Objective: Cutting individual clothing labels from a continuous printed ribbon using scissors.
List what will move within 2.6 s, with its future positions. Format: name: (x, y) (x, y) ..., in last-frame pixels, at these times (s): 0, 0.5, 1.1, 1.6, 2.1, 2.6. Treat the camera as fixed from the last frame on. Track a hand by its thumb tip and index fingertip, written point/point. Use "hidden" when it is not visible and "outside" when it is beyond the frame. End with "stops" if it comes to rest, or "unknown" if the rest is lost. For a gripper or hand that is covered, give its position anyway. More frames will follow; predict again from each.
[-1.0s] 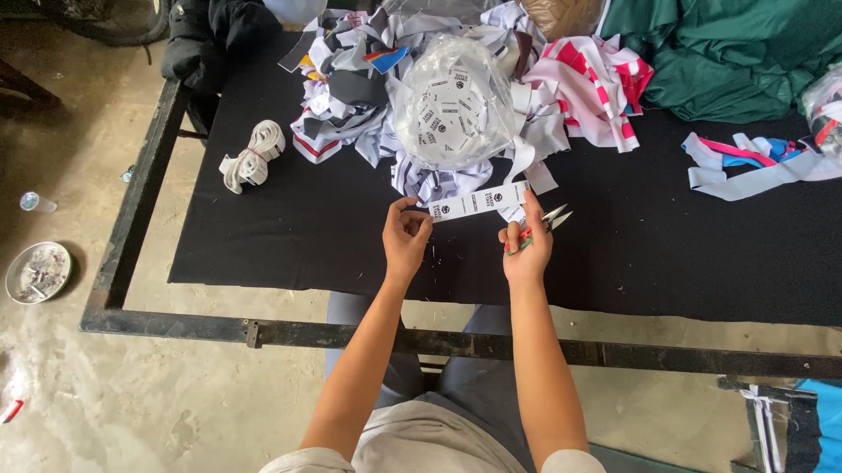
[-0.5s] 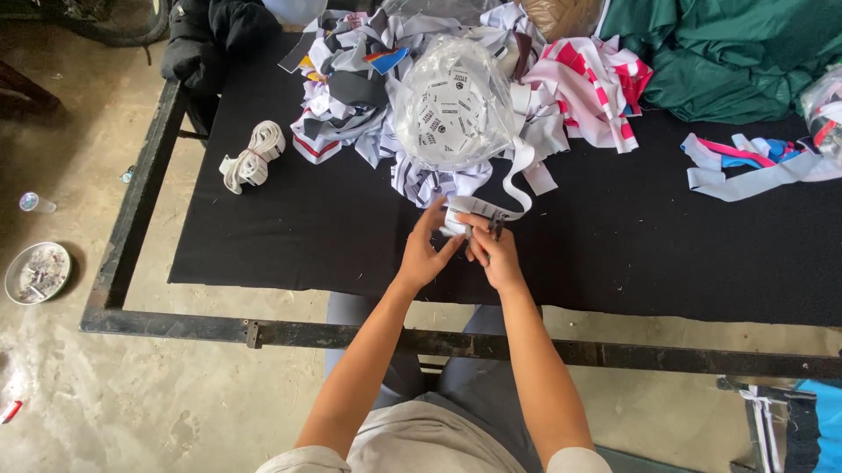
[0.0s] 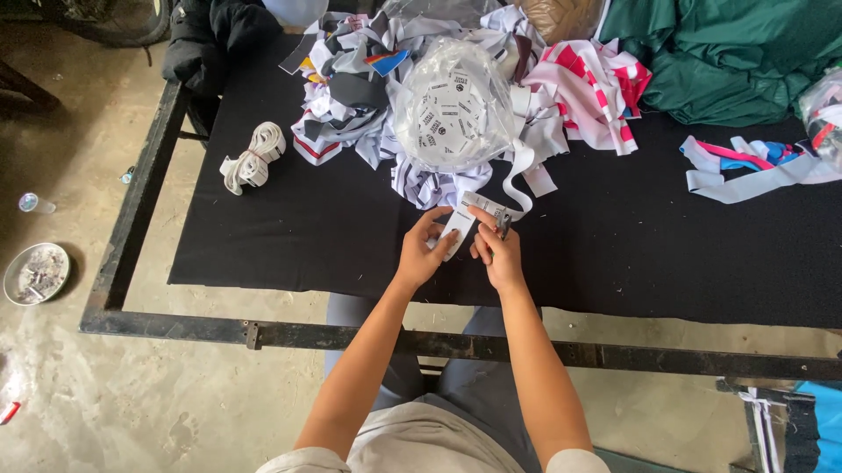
small thread snips: (503, 226) (518, 228) (517, 228) (496, 228) (485, 233) (482, 236)
left hand: (454, 233)/(451, 209) (463, 242)/(464, 219) (462, 243)/(469, 234) (441, 221)/(442, 198) (446, 227)/(448, 199) (451, 231)/(452, 215)
right hand: (480, 226)/(472, 208) (498, 220)/(498, 197) (496, 219)/(498, 197) (470, 227)/(465, 221) (457, 236)/(457, 230) (475, 234)/(481, 220)

